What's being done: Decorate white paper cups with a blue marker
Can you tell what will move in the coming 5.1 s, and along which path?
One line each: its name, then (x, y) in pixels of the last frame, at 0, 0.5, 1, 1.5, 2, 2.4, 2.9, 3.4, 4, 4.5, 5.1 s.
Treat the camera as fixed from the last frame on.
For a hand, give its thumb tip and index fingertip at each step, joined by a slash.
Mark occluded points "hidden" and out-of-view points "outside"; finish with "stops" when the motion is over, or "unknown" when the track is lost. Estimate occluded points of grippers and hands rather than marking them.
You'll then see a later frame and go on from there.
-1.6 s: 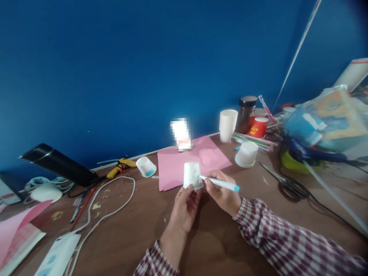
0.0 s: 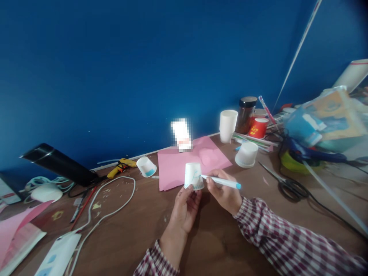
white marker with blue end: (221, 181) (223, 186) (219, 189) (220, 188) (220, 188) (219, 188) (221, 187) (223, 185) stops
left hand: (192, 184)/(191, 183) (193, 184)/(192, 182) (195, 185)/(195, 181) (196, 184)/(195, 181) (196, 184)/(196, 182) (197, 185)/(196, 182) (198, 186)/(198, 182) (201, 187)/(200, 183) stops

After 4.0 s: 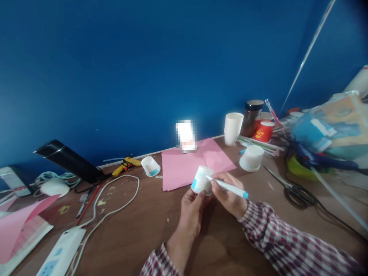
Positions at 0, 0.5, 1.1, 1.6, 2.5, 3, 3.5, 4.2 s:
white paper cup with blue drawings: (202, 179) (202, 179) (202, 180) (199, 179) (198, 178) (198, 178) (198, 178) (196, 175)
left hand: (207, 190)/(206, 185) (206, 189)/(205, 185) (206, 189)/(205, 185) (202, 187)/(201, 183) (201, 186)/(200, 184) (201, 186)/(199, 184) (200, 186)/(199, 184) (195, 185)/(192, 184)
right hand: (213, 180)/(212, 181) (212, 181)/(211, 182) (214, 179)/(213, 181) (215, 179)/(214, 179) (211, 184)/(209, 184) (211, 183)/(209, 184) (211, 183)/(210, 184) (217, 174)/(213, 170)

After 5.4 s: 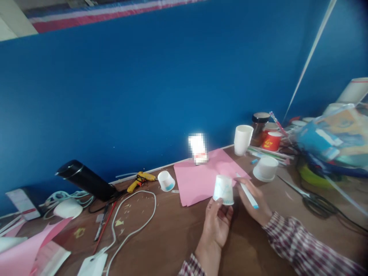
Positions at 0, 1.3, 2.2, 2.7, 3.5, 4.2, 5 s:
white paper cup with blue drawings: (224, 189) (222, 190) (221, 192) (216, 185) (224, 180) (208, 187) (213, 191)
white marker with blue end: (248, 194) (244, 186) (242, 188) (241, 191) (242, 186) (241, 183) (247, 187)
left hand: (221, 198)/(219, 195) (221, 197)/(218, 196) (220, 200)/(216, 199) (217, 195)/(215, 195) (225, 197)/(219, 196) (211, 191)/(206, 183) (213, 194)/(209, 186)
right hand: (240, 186)/(234, 180) (240, 181)/(233, 176) (238, 183)/(231, 177) (230, 193)/(229, 176) (232, 187)/(232, 172) (232, 180)/(226, 175) (232, 185)/(232, 185)

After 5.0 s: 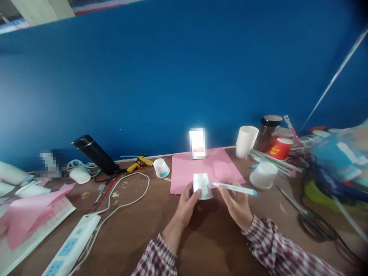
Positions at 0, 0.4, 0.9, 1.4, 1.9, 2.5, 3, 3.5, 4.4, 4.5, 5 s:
white paper cup with blue drawings: (202, 186) (201, 184) (196, 171) (200, 175) (201, 176) (197, 173) stops
white marker with blue end: (235, 188) (232, 185) (227, 177) (228, 182) (231, 180) (227, 173) stops
left hand: (200, 188)/(200, 181) (198, 187)/(199, 180) (197, 175)/(196, 169) (200, 178)/(200, 173) (201, 179)/(201, 172) (195, 175)/(196, 172) stops
right hand: (220, 183)/(220, 183) (220, 181)/(220, 182) (215, 171)/(216, 171) (214, 177)/(215, 178) (217, 175)/(218, 175) (219, 169)/(219, 180) (219, 168)/(219, 174) stops

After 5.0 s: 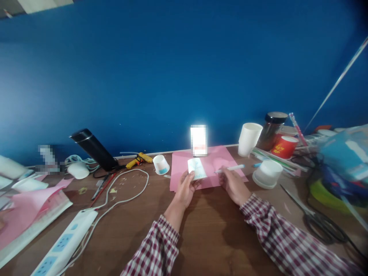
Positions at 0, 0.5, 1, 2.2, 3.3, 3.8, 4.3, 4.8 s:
white paper cup with blue drawings: (197, 169) (197, 168) (197, 169) (202, 178) stops
white marker with blue end: (231, 169) (231, 168) (230, 169) (237, 173) (232, 183) stops
left hand: (194, 171)/(196, 170) (195, 171)/(196, 170) (194, 171)/(195, 169) (200, 181)/(201, 178) (203, 182)/(206, 178) stops
right hand: (220, 165)/(220, 172) (220, 165)/(220, 172) (220, 165)/(221, 172) (223, 169)/(223, 171) (214, 179)/(214, 182) stops

